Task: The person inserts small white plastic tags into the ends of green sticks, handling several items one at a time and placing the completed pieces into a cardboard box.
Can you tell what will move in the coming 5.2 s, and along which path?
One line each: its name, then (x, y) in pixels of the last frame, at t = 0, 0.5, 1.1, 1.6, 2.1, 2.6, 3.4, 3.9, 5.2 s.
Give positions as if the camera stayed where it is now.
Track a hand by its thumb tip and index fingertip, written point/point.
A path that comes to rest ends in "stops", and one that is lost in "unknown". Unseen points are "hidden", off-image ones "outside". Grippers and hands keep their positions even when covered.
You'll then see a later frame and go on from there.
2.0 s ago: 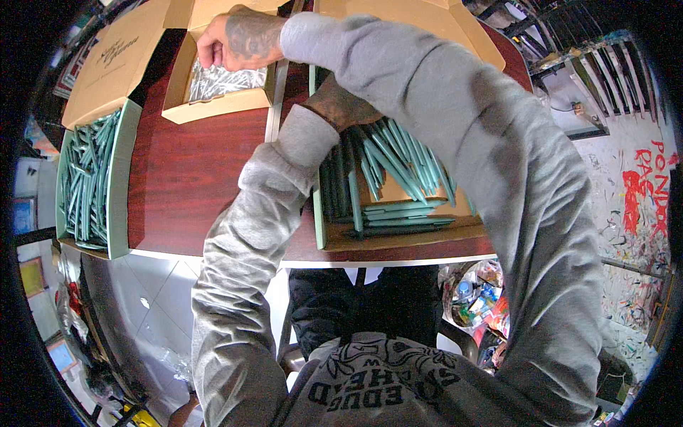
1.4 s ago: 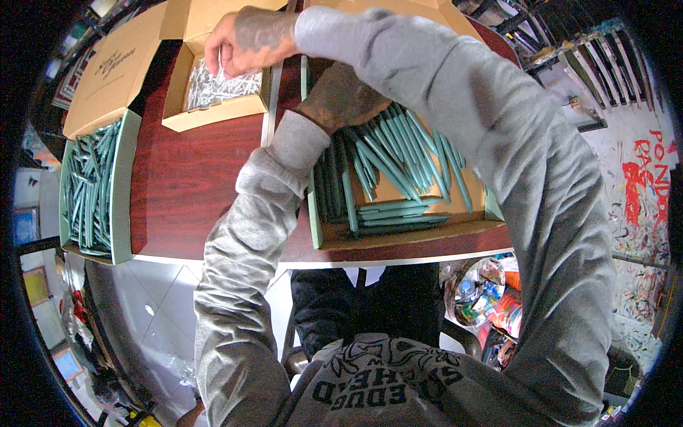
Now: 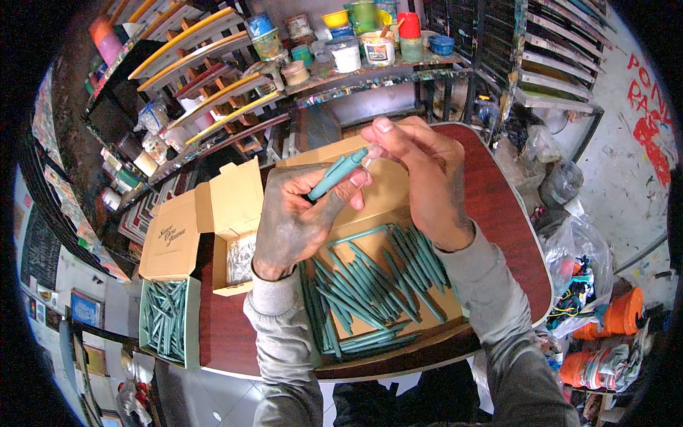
green pen: (329, 180) (245, 185) (346, 156) (263, 183) (281, 188) (298, 195) (291, 203) (283, 201) (297, 204)
small white and clear plastic tag: (368, 160) (302, 153) (365, 149) (357, 192) (355, 171) (362, 178) (360, 182) (358, 184) (367, 187)
left hand: (362, 181)/(366, 181) (288, 173)/(305, 194) (345, 166)/(345, 201) (338, 161)/(336, 150) (341, 177)/(342, 176) (354, 188)/(348, 178) (345, 191)/(340, 181) (346, 189)/(338, 182) (354, 191)/(347, 182)
right hand: (384, 129)/(375, 136) (462, 80)/(446, 62) (381, 148)/(374, 132) (366, 179)/(363, 166) (386, 172)/(367, 162) (381, 185)/(374, 166) (382, 192)/(368, 173) (382, 192)/(365, 173) (383, 195)/(378, 180)

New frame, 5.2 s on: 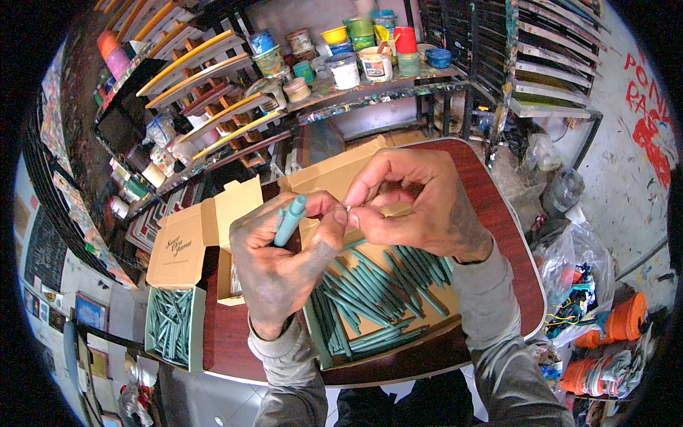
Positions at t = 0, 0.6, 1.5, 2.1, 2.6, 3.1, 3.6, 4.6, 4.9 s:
green pen: (287, 225) (280, 224) (275, 225) (284, 231) (244, 240) (256, 248) (257, 248) stops
small white and clear plastic tag: (348, 210) (342, 208) (337, 218) (342, 221) (315, 186) stops
left hand: (337, 214)/(331, 205) (332, 212)/(325, 205) (329, 213)/(323, 205) (335, 215)/(328, 204) (304, 190)/(296, 185) (310, 192)/(299, 187) (311, 193)/(299, 186) unknown
right hand: (362, 217)/(358, 204) (358, 215)/(356, 206) (358, 209)/(349, 201) (355, 213)/(355, 199) (336, 203)/(342, 182) (336, 195)/(342, 176) (338, 195)/(339, 179) stops

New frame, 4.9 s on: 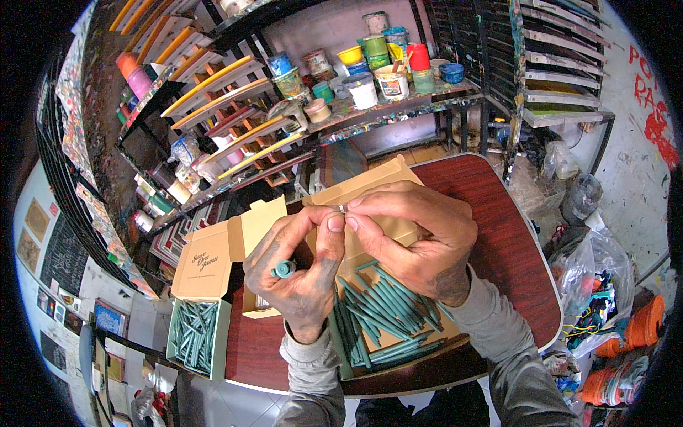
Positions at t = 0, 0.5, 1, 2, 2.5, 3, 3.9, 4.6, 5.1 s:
green pen: (286, 268) (267, 262) (262, 266) (249, 276) (248, 268) (256, 279) (254, 279) (252, 274) (255, 272)
small white and clear plastic tag: (341, 209) hidden hidden (346, 291) (326, 252) (335, 256) (331, 256) stops
wooden toothpick: hidden hidden hidden (458, 220) (360, 230) (375, 239) (370, 239) stops
left hand: (334, 219)/(322, 212) (313, 217)/(304, 206) (150, 247)/(148, 215) (325, 250)/(330, 237) (305, 232)/(314, 236) (318, 232)/(322, 236) (314, 232)/(320, 239) (313, 229)/(324, 237) (314, 230)/(326, 239)
right hand: (361, 220)/(362, 206) (359, 218)/(365, 196) (479, 305)/(489, 300) (466, 232)/(467, 229) (365, 242)/(364, 222) (372, 245)/(368, 227) (367, 248)/(366, 228) (369, 240)/(366, 222) (368, 239)/(365, 221)

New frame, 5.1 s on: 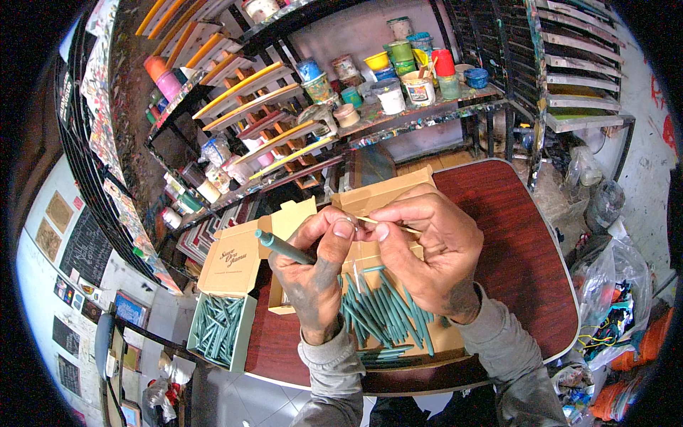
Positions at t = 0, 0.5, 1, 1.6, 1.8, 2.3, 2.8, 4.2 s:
right hand: (385, 228)/(383, 213) (383, 229)/(382, 213) (384, 229)/(382, 214) (384, 230)/(384, 213) (379, 240)/(384, 225) (375, 242)/(379, 222) (372, 242)/(379, 225) (384, 234)/(380, 221)

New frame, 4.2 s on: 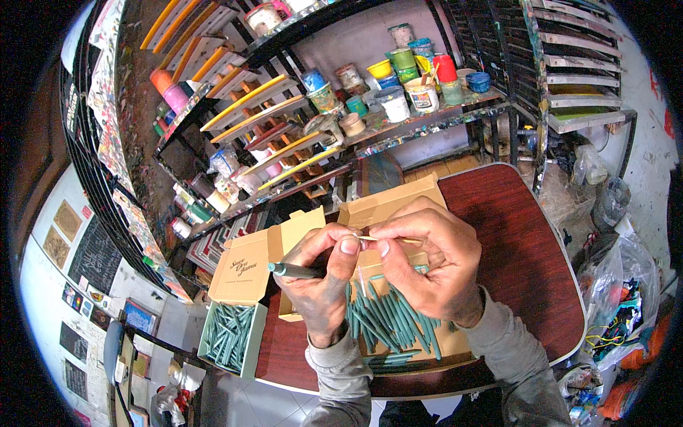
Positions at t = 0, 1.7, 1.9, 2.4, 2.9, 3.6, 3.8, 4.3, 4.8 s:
green pen: (302, 272) (315, 279) (321, 279) (319, 282) (339, 285) (335, 273) (334, 271) (295, 263) (293, 270)
small white and clear plastic tag: (361, 252) (376, 239) (382, 244) (386, 260) (395, 257) (372, 228) (375, 229) (360, 241) (358, 235)
wooden toothpick: (387, 240) (408, 233) (412, 231) (413, 233) (424, 225) (407, 235) (410, 234) (395, 240) (413, 236)
left hand: (351, 237)/(351, 238) (366, 241)/(360, 232) (371, 243)/(364, 228) (382, 253)/(376, 229) (391, 270)/(384, 249) (369, 235)/(359, 224) (368, 237)/(360, 226) (338, 239)/(341, 233) (341, 235)/(341, 229)
right hand: (388, 244)/(383, 232) (389, 244)/(395, 230) (392, 245)/(400, 232) (389, 250)/(404, 236) (394, 249)/(413, 233) (384, 240)/(381, 222) (385, 235)/(380, 223) (384, 248)/(377, 242) (391, 245)/(393, 238)

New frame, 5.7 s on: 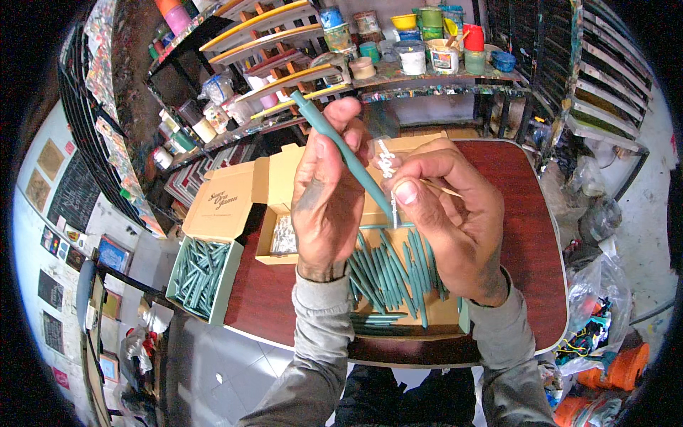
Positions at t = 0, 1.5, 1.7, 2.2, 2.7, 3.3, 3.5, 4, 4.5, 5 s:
green pen: (350, 159) (367, 186) (367, 186) (377, 185) (377, 184) (379, 188) (378, 188) (375, 186) (381, 186) (385, 187)
small white and clear plastic tag: (390, 179) (473, 247) (489, 257) (453, 205) (377, 189) (380, 189) (379, 189) (378, 190) (380, 184) (384, 185)
left hand: (313, 144)/(346, 105) (329, 145)/(355, 126) (332, 145)/(358, 126) (339, 149)/(363, 128) (344, 149)/(366, 125) (336, 151)/(363, 126) (342, 153)/(361, 128) (334, 147)/(364, 132) (345, 151)/(364, 139) (361, 164)/(363, 137)
right hand: (404, 191)/(398, 179) (483, 245)/(484, 247) (496, 265)/(498, 264) (464, 225)/(459, 217) (391, 196)/(384, 183) (393, 196)/(389, 186) (392, 198)/(389, 188) (391, 200)/(390, 189) (395, 201)/(395, 191) (398, 200)/(400, 194)

